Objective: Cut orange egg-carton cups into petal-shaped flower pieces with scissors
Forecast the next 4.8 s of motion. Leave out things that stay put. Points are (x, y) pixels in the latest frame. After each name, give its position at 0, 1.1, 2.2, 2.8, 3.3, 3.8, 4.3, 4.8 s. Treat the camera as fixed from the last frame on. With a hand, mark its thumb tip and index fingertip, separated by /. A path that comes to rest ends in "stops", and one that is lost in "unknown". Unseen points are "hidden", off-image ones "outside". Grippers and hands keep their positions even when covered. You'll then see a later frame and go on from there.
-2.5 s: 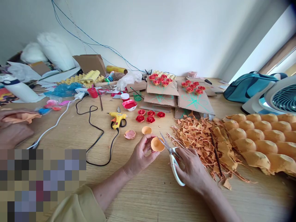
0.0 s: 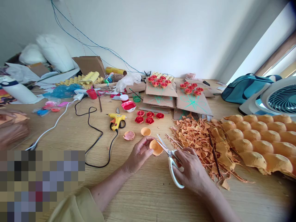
left hand: (155, 149)/(157, 142) (150, 144)/(155, 143) (155, 152)/(157, 141) (155, 152)/(158, 143) (149, 145)/(153, 139) (152, 147)/(154, 143) (148, 142)/(152, 141) (150, 142)/(154, 144)

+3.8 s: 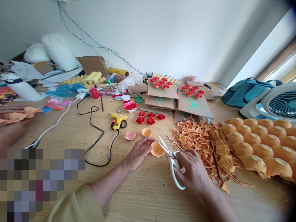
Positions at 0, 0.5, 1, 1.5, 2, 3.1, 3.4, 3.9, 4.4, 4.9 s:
white-handled scissors: (173, 158) (172, 158) (172, 159) (170, 160) (173, 158) (173, 161) (173, 161) (176, 157) (181, 154) (178, 154)
left hand: (153, 147)/(155, 143) (149, 143)/(154, 142) (151, 143)/(155, 144) (151, 143)/(157, 148) (155, 155)/(157, 142) (151, 151)/(159, 148) (148, 150)/(157, 148) (149, 147)/(158, 145) (156, 154)/(156, 138) (158, 154)/(159, 138)
right hand: (174, 165)/(180, 169) (173, 165)/(180, 170) (173, 166)/(180, 170) (172, 166)/(178, 169) (174, 165)/(180, 170) (173, 168)/(182, 173) (174, 168)/(182, 175) (177, 162)/(183, 169) (176, 159)/(180, 165) (174, 160)/(180, 165)

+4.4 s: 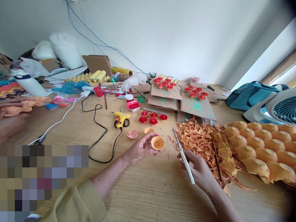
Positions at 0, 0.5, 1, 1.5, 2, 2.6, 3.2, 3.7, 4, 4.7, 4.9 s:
white-handled scissors: (183, 155) (179, 155) (172, 166) (170, 157) (173, 172) (160, 154) (172, 147) (177, 146) stops
orange egg-carton cup: (157, 143) (157, 144) (149, 139) (148, 142) (145, 142) (141, 139) stops
left hand: (158, 153)/(159, 137) (160, 154)/(161, 138) (148, 145)/(150, 134) (146, 147)/(149, 138) (146, 147)/(146, 141) (141, 142)/(140, 136) (140, 145)/(142, 134) (129, 133)/(134, 131) (142, 134)/(144, 129) (151, 136)/(151, 130) (152, 134)/(152, 127)
right hand: (178, 159)/(182, 165) (176, 160)/(181, 166) (174, 172)/(180, 176) (171, 161)/(177, 164) (177, 176)/(182, 180) (162, 158)/(167, 160) (172, 152)/(177, 154) (176, 152)/(181, 157) (176, 151)/(181, 157) (175, 150)/(179, 155) (174, 149)/(178, 155)

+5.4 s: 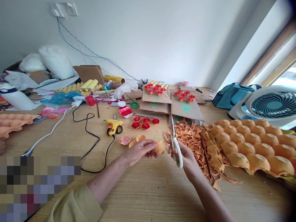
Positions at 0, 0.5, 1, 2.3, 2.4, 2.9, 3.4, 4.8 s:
dented orange egg-carton cup: (160, 147) (162, 148) (164, 145) (167, 150) stops
orange egg-carton cup: (141, 138) (141, 138) (141, 138) (141, 138) (141, 138) (148, 139) (157, 140) (166, 150)
left hand: (157, 144)/(159, 150) (158, 144)/(163, 149) (160, 147)/(161, 150) (163, 153)/(165, 154) (163, 154)/(165, 155) (148, 145)/(149, 140) (154, 139)/(153, 139) (166, 158)/(167, 143)
right hand: (171, 149)/(168, 146) (170, 149)/(169, 142) (170, 149)/(170, 143) (174, 147)/(172, 142) (174, 147)/(172, 142) (169, 151)/(172, 147) (170, 151)/(173, 150) unknown

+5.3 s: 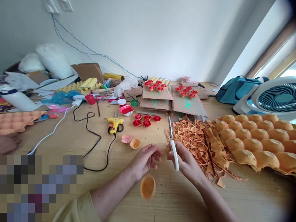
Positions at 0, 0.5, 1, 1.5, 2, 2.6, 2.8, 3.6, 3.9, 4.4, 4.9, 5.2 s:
white-handled scissors: (173, 144) (175, 137) (177, 137) (176, 141) (176, 145) (168, 156) (168, 155) (168, 157) (168, 157) (169, 157) (170, 157) (172, 155)
orange egg-carton cup: (148, 186) (148, 186) (178, 204) (161, 155) (156, 149) (153, 147) (153, 147) (153, 148) (154, 148) (154, 150) (153, 148) (153, 147)
left hand: (160, 145)/(159, 151) (163, 160)/(164, 165) (178, 212)/(184, 208) (159, 162)/(163, 164) (157, 155)/(157, 142) (156, 154)/(151, 140) (156, 154)/(152, 140) (155, 156)/(153, 142) (155, 155)/(153, 142) (155, 158)/(154, 144) (153, 155)/(151, 141) (153, 153)/(151, 141)
right hand: (168, 151)/(169, 151) (171, 146)/(171, 144) (171, 145)/(172, 144) (169, 150)/(170, 145) (172, 153)/(173, 151) (170, 165)/(172, 163) (170, 165)/(170, 157) (171, 166)/(173, 162) (170, 167)/(172, 161) (171, 167)/(174, 163) (173, 163)/(178, 165) (172, 162)/(178, 164)

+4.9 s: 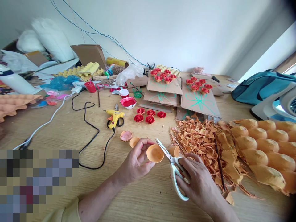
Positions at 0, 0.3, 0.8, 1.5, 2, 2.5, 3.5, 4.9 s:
left hand: (154, 163)/(153, 146) (154, 162)/(153, 146) (156, 164)/(156, 148) (155, 160)/(155, 145) (155, 162)/(155, 146) (153, 159)/(153, 145) (151, 157)/(156, 146) (151, 159)/(154, 151)
right hand: (176, 173)/(183, 178) (176, 172)/(182, 175) (173, 175)/(178, 172) (173, 175)/(180, 178) (174, 176)/(182, 179) (173, 176)/(181, 179) (172, 176)/(180, 176) (174, 176)/(183, 180)

